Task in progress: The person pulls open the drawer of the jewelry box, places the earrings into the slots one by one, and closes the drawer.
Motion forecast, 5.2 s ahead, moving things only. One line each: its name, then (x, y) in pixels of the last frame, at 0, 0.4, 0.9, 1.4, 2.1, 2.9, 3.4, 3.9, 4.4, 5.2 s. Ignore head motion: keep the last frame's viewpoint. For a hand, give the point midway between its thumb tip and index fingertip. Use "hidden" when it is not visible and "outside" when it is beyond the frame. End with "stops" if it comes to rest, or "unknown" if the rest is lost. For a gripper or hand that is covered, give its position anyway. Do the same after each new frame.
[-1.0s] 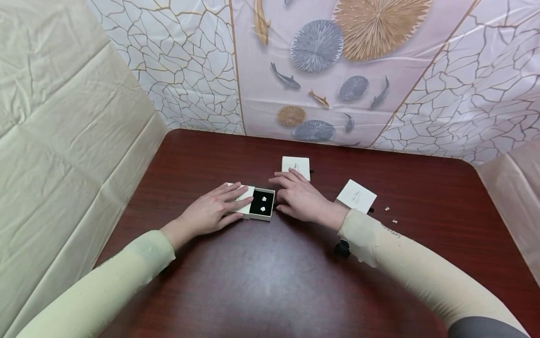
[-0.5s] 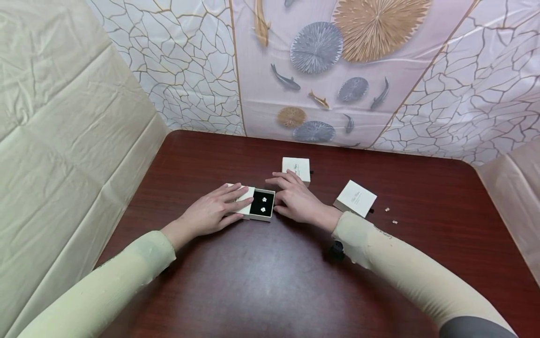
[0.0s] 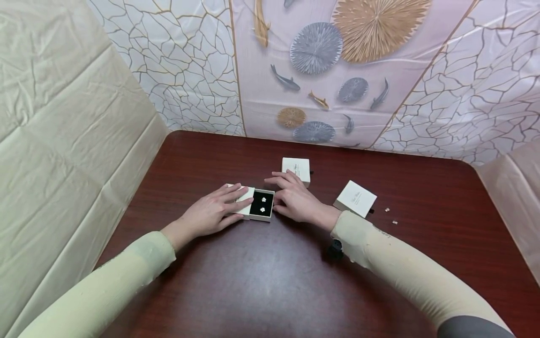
white jewelry box with drawer: (250, 202) (250, 202) (250, 201) (249, 198) (245, 198) (251, 201) (268, 203) stops
right hand: (281, 207) (276, 207) (270, 207) (264, 206) (262, 206) (299, 205) (321, 205) (332, 213) (331, 220) (335, 233)

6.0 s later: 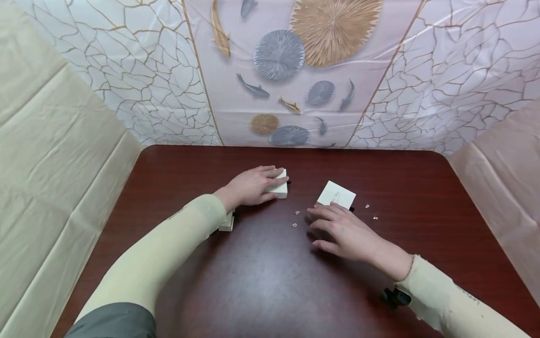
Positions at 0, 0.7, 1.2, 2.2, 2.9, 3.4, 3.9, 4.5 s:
white jewelry box with drawer: (274, 183) (269, 196) (268, 203) (265, 212) (265, 212) (268, 213) stops
left hand: (288, 188) (284, 201) (282, 208) (279, 217) (278, 218) (277, 219) stops
right hand: (316, 235) (310, 228) (307, 215) (290, 212) (289, 213) (294, 214) (296, 214) (299, 215)

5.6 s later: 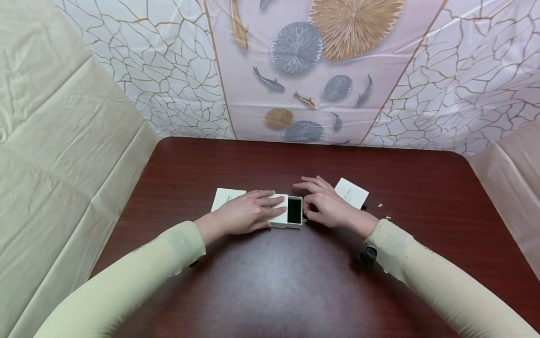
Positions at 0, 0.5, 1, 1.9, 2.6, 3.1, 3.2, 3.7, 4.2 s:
small ring-shaped stud earring: hidden hidden (307, 210) (306, 207) (307, 201) (298, 204) (297, 204) (292, 208) (292, 209)
right hand: (313, 211) (314, 207) (315, 206) (313, 206) (315, 199) (306, 202) (305, 202) (299, 205) (299, 207)

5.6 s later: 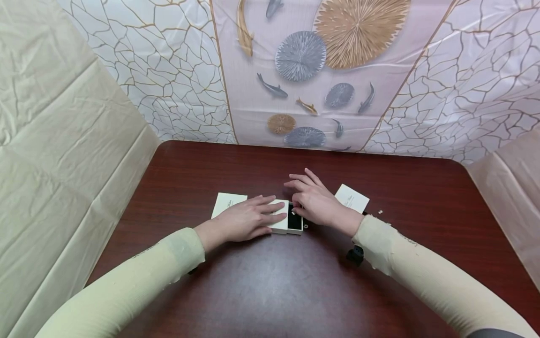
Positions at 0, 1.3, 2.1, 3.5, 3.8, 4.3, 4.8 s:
small ring-shaped stud earring: (305, 226) (305, 226) (306, 226) (296, 220) stops
right hand: (302, 208) (315, 224) (312, 226) (303, 217) stops

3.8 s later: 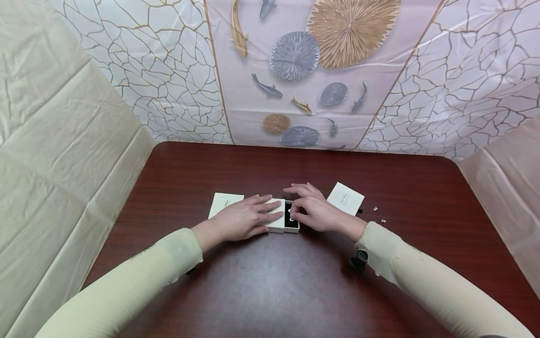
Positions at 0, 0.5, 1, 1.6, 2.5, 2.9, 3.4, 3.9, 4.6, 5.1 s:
right hand: (298, 216) (298, 217) (299, 216) (300, 210) (310, 217) (309, 217) (308, 216) (305, 216) (297, 215) (296, 215)

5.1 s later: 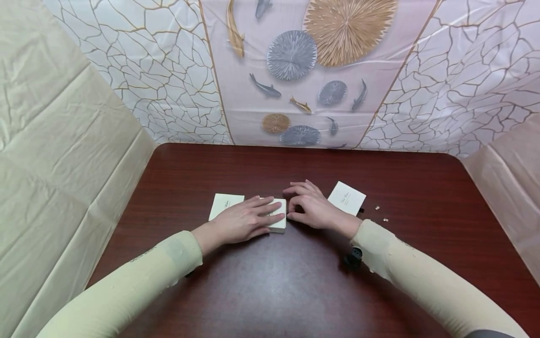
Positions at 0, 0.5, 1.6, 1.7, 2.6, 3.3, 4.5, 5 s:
white jewelry box with drawer: (346, 199) (346, 199) (346, 202) (345, 202) (333, 210) (322, 219) stops
left hand: (282, 223) (283, 224) (297, 222) (298, 223) (302, 247) unknown
right hand: (296, 215) (315, 206) (344, 202) (344, 202) (330, 212) (318, 224) (340, 219) (350, 218)

